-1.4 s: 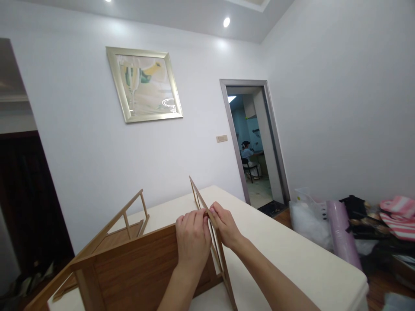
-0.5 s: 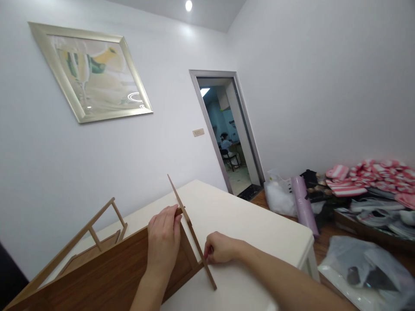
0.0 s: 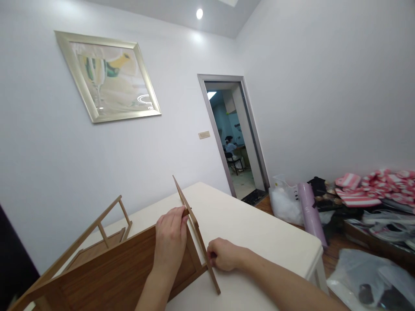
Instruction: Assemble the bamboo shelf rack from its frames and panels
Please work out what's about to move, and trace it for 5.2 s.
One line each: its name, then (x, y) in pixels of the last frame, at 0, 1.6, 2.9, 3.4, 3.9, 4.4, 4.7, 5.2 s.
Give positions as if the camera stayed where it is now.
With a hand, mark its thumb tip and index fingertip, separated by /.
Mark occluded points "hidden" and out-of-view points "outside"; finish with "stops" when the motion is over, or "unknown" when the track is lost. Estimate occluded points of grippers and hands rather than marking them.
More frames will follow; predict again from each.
bamboo rack assembly (two side frames joined by a panel): (123, 276) (166, 251) (155, 260) (150, 255) (150, 259) (156, 257) (153, 261) (170, 251)
left hand: (184, 217)/(187, 209) outside (97, 306)/(105, 307) (77, 251)/(93, 239) (66, 266)/(103, 256) (72, 269)/(104, 261) outside outside
right hand: (215, 262)/(209, 264) (209, 211)/(210, 208) (103, 239)/(105, 232) (102, 245)/(105, 253) (103, 245)/(107, 255) stops

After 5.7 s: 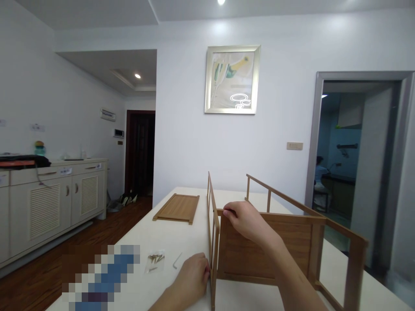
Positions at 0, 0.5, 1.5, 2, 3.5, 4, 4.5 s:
bamboo rack assembly (two side frames joined by a panel): (268, 250) (269, 251) (272, 250) (265, 248) (254, 246) stops
right hand: (227, 210)/(227, 219) (228, 210)/(227, 218) (230, 209)/(226, 213) (384, 268)/(378, 257) (325, 287)/(323, 289) stops

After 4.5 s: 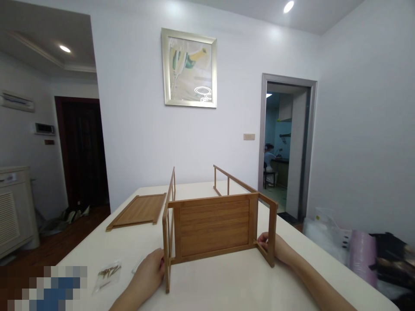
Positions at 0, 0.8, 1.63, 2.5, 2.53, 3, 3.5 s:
bamboo rack assembly (two side frames joined by a panel): (213, 227) (215, 226) (215, 226) (223, 227) (225, 228) (249, 229) (258, 232)
left hand: (162, 262)/(166, 264) (163, 263)/(166, 264) (160, 260)/(166, 261) (178, 254)/(182, 252) (179, 256)/(183, 252) (210, 275)/(211, 266) (220, 283)/(219, 273)
right hand: (260, 242)/(261, 245) (258, 241)/(262, 245) (262, 233)/(262, 236) (272, 223)/(273, 228) (274, 222)/(275, 228) (291, 211)/(292, 218) (301, 213)/(304, 224)

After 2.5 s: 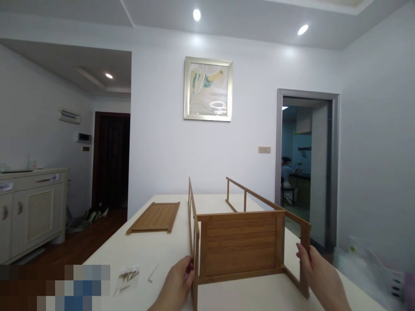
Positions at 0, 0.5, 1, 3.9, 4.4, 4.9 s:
bamboo rack assembly (two side frames joined by a panel): (241, 246) (267, 250) (278, 256) (266, 256) (262, 259) (275, 255)
left hand: (195, 270)/(198, 267) (226, 298)/(226, 287) (238, 308)/(236, 297) (139, 264)/(137, 268) (210, 296)/(213, 270) (246, 303)/(243, 302)
right hand: (297, 246)/(299, 254) (316, 236)/(318, 245) (329, 239)/(333, 253) unknown

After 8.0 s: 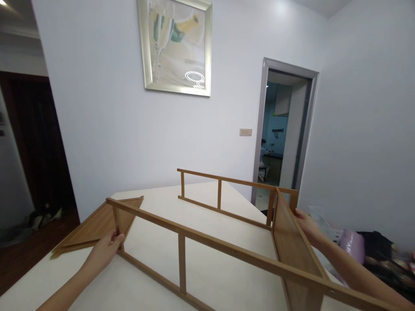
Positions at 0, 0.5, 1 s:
bamboo rack assembly (two side frames joined by a panel): (282, 242) (276, 235) (283, 247)
left hand: (123, 232)/(123, 233) (111, 240)/(111, 239) (112, 241)/(111, 242)

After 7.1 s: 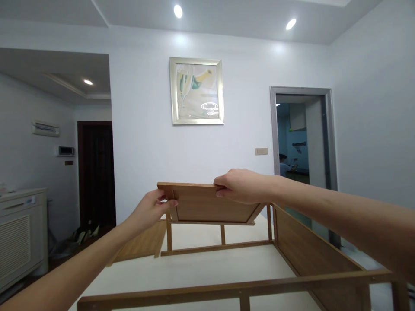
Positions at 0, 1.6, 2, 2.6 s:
bamboo rack assembly (two side frames joined by a panel): (300, 251) hidden hidden (310, 263)
bamboo shelf panel: (211, 204) (246, 234) (240, 249) (238, 261)
right hand: (220, 192)/(221, 193) (231, 193)/(233, 194) (229, 216)/(231, 216) (231, 233)/(231, 235)

